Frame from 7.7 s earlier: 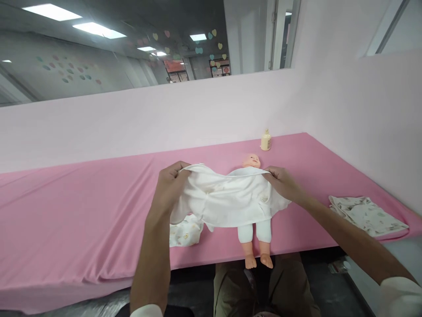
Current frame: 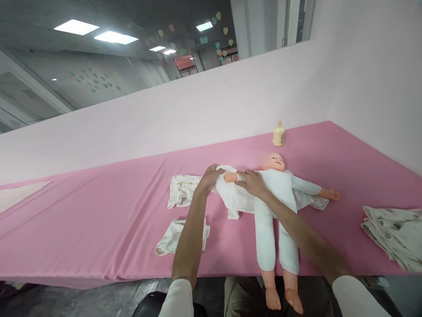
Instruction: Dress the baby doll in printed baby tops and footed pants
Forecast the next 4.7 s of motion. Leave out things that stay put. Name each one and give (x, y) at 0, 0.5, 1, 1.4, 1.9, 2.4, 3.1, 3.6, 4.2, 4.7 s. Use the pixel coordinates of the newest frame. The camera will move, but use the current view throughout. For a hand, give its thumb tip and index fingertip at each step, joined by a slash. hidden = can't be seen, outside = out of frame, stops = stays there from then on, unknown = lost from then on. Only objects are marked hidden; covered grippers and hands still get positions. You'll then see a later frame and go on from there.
printed long-sleeved baby top: (243, 199) (239, 199) (247, 197) (243, 187) (254, 189) (258, 184) (298, 196) (309, 193) (306, 194) (305, 195)
left hand: (225, 172)/(223, 171) (241, 172)/(241, 169) (254, 183)/(254, 181) (256, 197)/(257, 187) (271, 209)/(277, 203) (309, 192)/(315, 184) (312, 183)/(308, 174) (316, 180)/(306, 172) (324, 183)/(320, 172) (325, 182)/(318, 177)

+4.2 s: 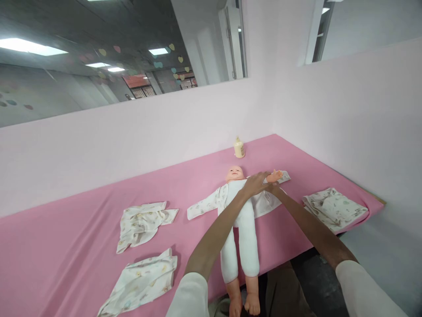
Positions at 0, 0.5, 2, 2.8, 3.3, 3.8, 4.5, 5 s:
printed long-sleeved baby top: (265, 196) (264, 197) (255, 198) (240, 200) (240, 204) stops
left hand: (274, 183)/(271, 175) (275, 183)/(272, 179) (234, 216)/(230, 213) (233, 228)/(234, 213) (235, 217)/(236, 212) (228, 189)/(228, 187) (226, 183)/(229, 187) (229, 183)/(231, 188)

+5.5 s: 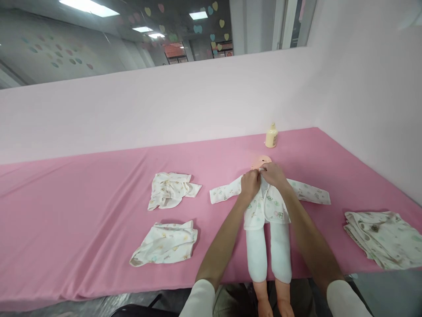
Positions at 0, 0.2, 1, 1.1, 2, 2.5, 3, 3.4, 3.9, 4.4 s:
left hand: (256, 174)/(259, 178) (255, 174)/(258, 179) (256, 174)/(259, 179) (257, 174)/(260, 178) (257, 174)/(260, 179) (258, 174)/(255, 179) (257, 175)/(258, 179) (262, 184)/(261, 182) (258, 187)/(259, 188) (257, 181)/(255, 190)
right hand: (264, 171)/(262, 177) (262, 170)/(259, 175) (262, 171)/(258, 174) (262, 171)/(259, 173) (264, 175)/(260, 180) (262, 175)/(259, 174) (262, 174)/(259, 179) (271, 183)/(270, 183) (273, 183)/(273, 188) (268, 182)/(269, 186)

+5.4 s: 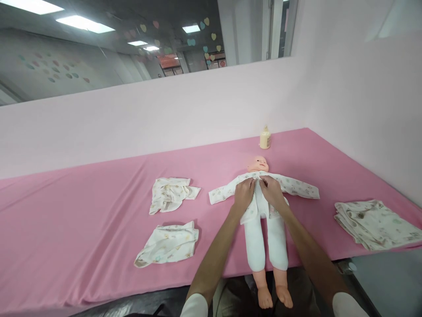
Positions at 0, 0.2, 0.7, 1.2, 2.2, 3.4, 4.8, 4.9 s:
left hand: (253, 180)/(256, 186) (253, 180)/(256, 181) (255, 181)/(257, 184) (254, 181)/(256, 183) (255, 184)/(256, 185) (253, 183)/(253, 190) (249, 208)/(254, 207) (248, 207)/(253, 205)
right hand: (261, 181)/(258, 184) (261, 180)/(259, 185) (261, 181)/(257, 185) (260, 182)/(257, 185) (261, 183)/(258, 183) (257, 185)/(256, 185) (268, 206)/(262, 209) (267, 206)/(263, 210)

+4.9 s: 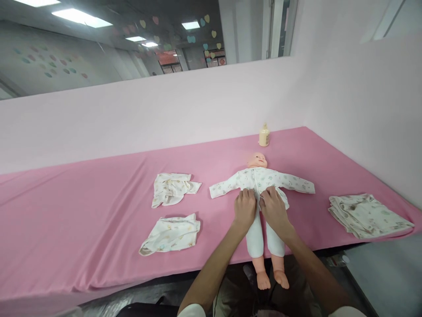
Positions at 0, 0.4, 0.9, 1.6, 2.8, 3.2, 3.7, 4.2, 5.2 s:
left hand: (247, 199)/(252, 198) (250, 192)/(253, 194) (257, 192)/(260, 193) (256, 197)/(256, 202) (255, 190)/(257, 196) (255, 192)/(260, 195) (257, 211)/(261, 204) (254, 211)/(262, 207) (219, 217)/(219, 207)
right hand: (265, 198)/(261, 202) (264, 195)/(263, 198) (263, 192)/(262, 194) (263, 195)/(257, 196) (261, 197)/(255, 192) (261, 197)/(256, 191) (267, 212)/(262, 209) (263, 216)/(259, 220) (291, 222)/(290, 215)

